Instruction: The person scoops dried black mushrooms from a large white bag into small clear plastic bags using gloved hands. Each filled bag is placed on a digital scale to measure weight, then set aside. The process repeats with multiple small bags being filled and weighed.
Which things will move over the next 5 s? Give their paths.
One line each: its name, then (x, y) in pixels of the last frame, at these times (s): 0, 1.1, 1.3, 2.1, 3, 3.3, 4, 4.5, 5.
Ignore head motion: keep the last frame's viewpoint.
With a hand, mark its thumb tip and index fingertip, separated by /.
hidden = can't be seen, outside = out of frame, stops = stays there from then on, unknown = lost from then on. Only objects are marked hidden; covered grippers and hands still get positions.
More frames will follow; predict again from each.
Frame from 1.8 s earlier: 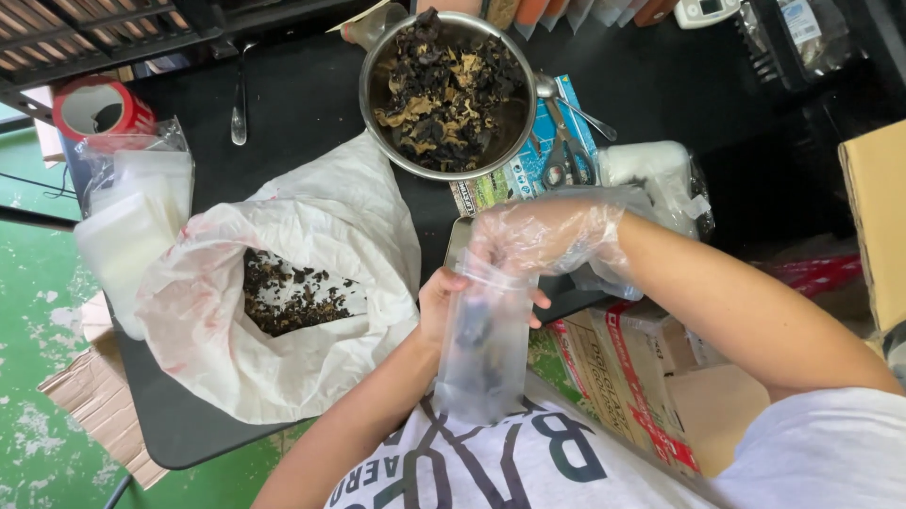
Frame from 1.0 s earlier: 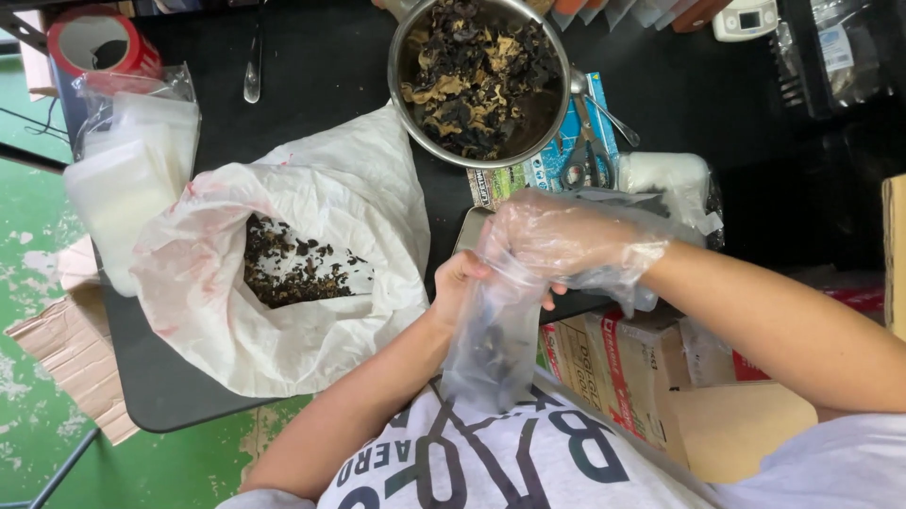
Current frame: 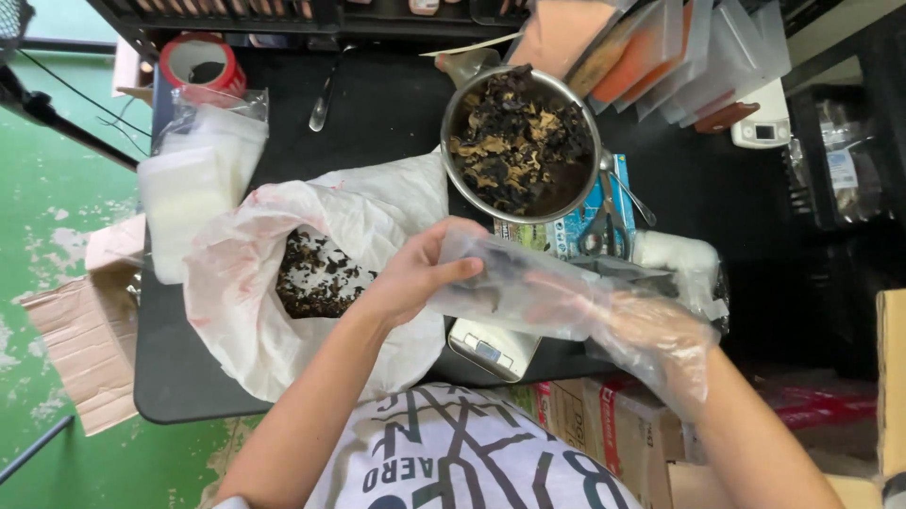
clear zip pouch with dried mushrooms: (518, 287) (520, 261) (514, 265) (510, 255) (508, 276) (499, 250) (467, 158) (465, 157) (461, 164)
left hand: (492, 271)/(492, 238) (487, 246)/(487, 209) (492, 252)/(495, 212) (485, 259)/(480, 218) (485, 277)/(481, 229) (489, 253)/(469, 217) (444, 155)/(417, 152) stops
right hand: (550, 296)/(513, 268) (531, 273)/(517, 244) (535, 256)/(521, 234) (537, 287)/(514, 277) (528, 269)/(492, 261) (535, 258)/(497, 250) (536, 193)/(540, 190) (529, 201)/(533, 180) (597, 134)/(601, 101)

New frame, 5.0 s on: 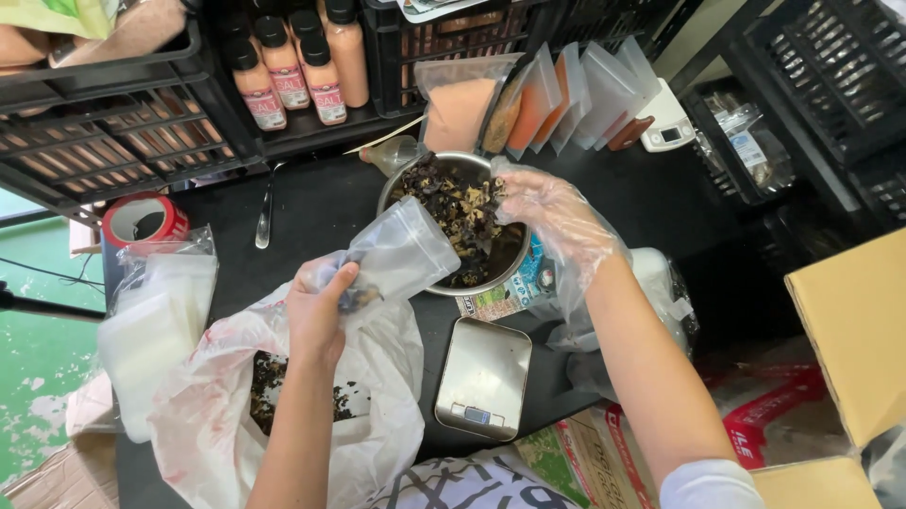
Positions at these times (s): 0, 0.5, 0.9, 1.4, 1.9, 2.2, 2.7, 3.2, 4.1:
clear zip pouch with dried mushrooms: (386, 259) (400, 272) (402, 270) (403, 273) (401, 280) (398, 284) (404, 288) (406, 289) (415, 300)
clump of dried black mushrooms: (490, 198) (479, 205) (481, 209) (471, 236) (469, 249) (462, 272) hidden hidden hidden
left hand: (366, 262)/(343, 261) (386, 273)/(363, 266) (390, 272)/(365, 268) (390, 270)/(369, 270) (394, 275)/(372, 274) (381, 273)/(363, 283) (391, 283)/(369, 282) (388, 283)/(367, 276) (411, 298)/(386, 277)
right hand: (495, 205)/(493, 173) (483, 222)/(489, 188) (478, 228)/(492, 193) (469, 263)/(465, 214) (462, 275)/(461, 240) (459, 296)/(441, 270) (465, 286)/(446, 256) (455, 275)/(440, 265) (444, 284)/(437, 279)

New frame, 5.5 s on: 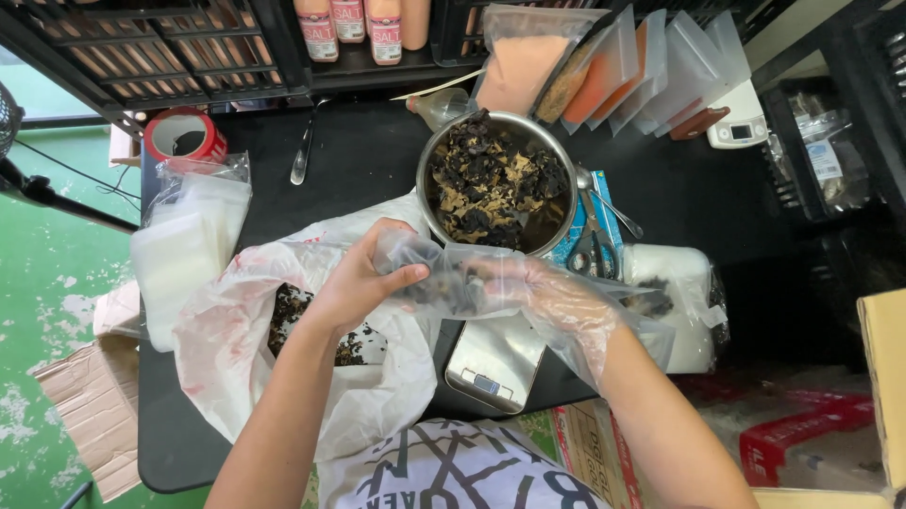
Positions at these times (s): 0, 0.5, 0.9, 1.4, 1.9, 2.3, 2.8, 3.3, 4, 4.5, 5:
clear zip pouch with dried mushrooms: (453, 277) (417, 234) (427, 222) (313, 226) (376, 225) (384, 220) (395, 211) (402, 221) (412, 217) stops
clump of dried black mushrooms: hidden hidden hidden hidden hidden (519, 208) (483, 236) (464, 243) hidden hidden hidden
left hand: (440, 274)/(423, 242) (444, 242)/(436, 217) (473, 243)/(445, 229) (349, 224)/(343, 213) (412, 226)/(400, 217) (396, 202)/(394, 214) (418, 190)/(405, 202) (418, 210)/(423, 203) (431, 218)/(438, 207) (431, 217)/(421, 209) (436, 234)/(431, 217)
right hand: (474, 282)/(456, 259) (442, 275)/(445, 236) (441, 275)/(449, 256) (513, 209)/(507, 203) (484, 252)/(508, 242) (515, 219)/(514, 198) (476, 248)/(485, 228) (466, 254)/(479, 241) (463, 245)/(473, 238) (470, 234)/(481, 221) (485, 248)/(473, 220)

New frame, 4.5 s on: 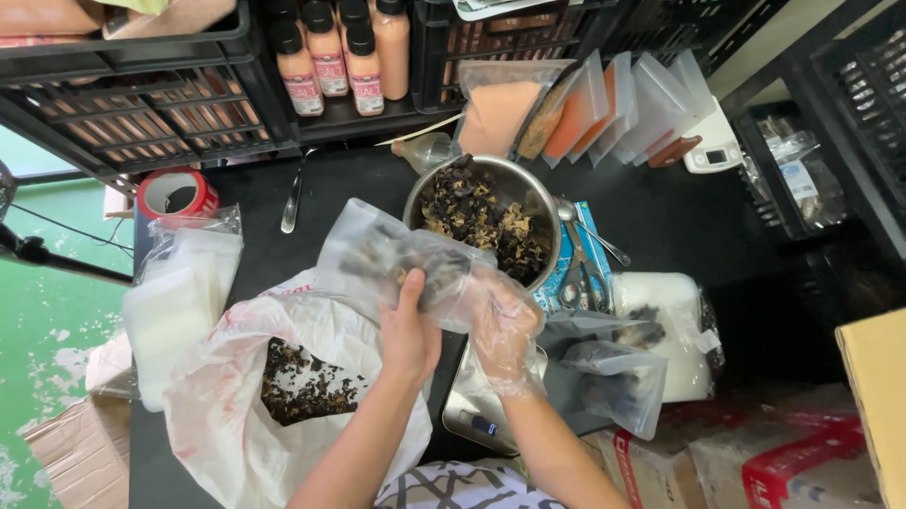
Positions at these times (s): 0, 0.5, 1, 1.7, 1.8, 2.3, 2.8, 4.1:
clear zip pouch with dried mushrooms: (405, 264) (403, 269) (405, 274) (446, 323) (497, 336) (511, 393) (506, 398) (506, 398)
left hand: (418, 266)/(410, 256) (425, 282)/(419, 264) (406, 266)/(399, 256) (456, 314)/(461, 312) (465, 335)/(469, 324) (423, 349)/(402, 332) (434, 375)/(433, 350) (290, 373)/(289, 354)
right hand: (457, 282)/(465, 270) (471, 298)/(457, 272) (440, 297)/(433, 302) (478, 377)/(486, 321) (541, 392)/(535, 356) (518, 420)/(521, 411) (551, 460)/(541, 431) (305, 395)/(315, 380)

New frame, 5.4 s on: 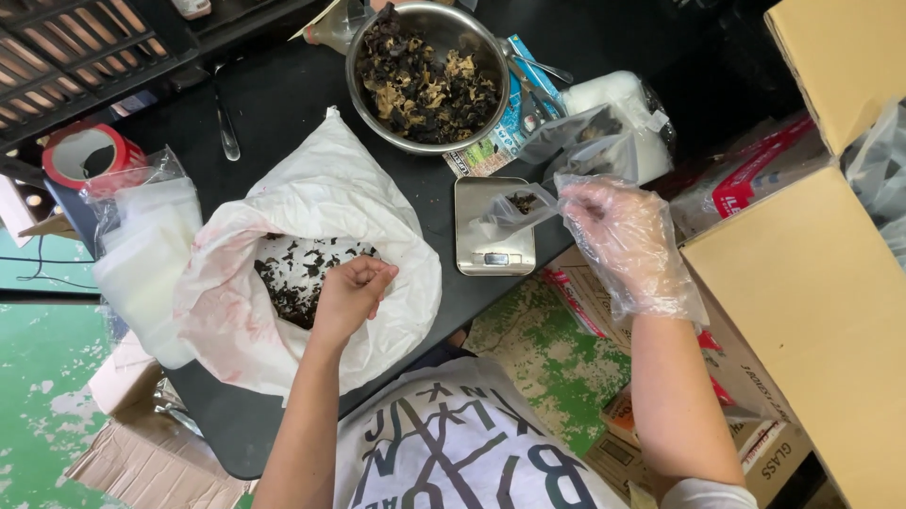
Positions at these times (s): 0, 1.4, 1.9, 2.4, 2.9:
clear zip pouch with dried mushrooms: (512, 211) (499, 367) (493, 374) (497, 369) (490, 382)
left hand: (390, 273)/(393, 275) (513, 341)/(509, 337) (510, 337)/(509, 353) (516, 334)/(517, 333) (511, 331)/(513, 335)
right hand: (560, 205)/(563, 195) (509, 307)/(499, 315) (512, 326)/(486, 322) (516, 294)/(505, 279) (462, 329)/(485, 342)

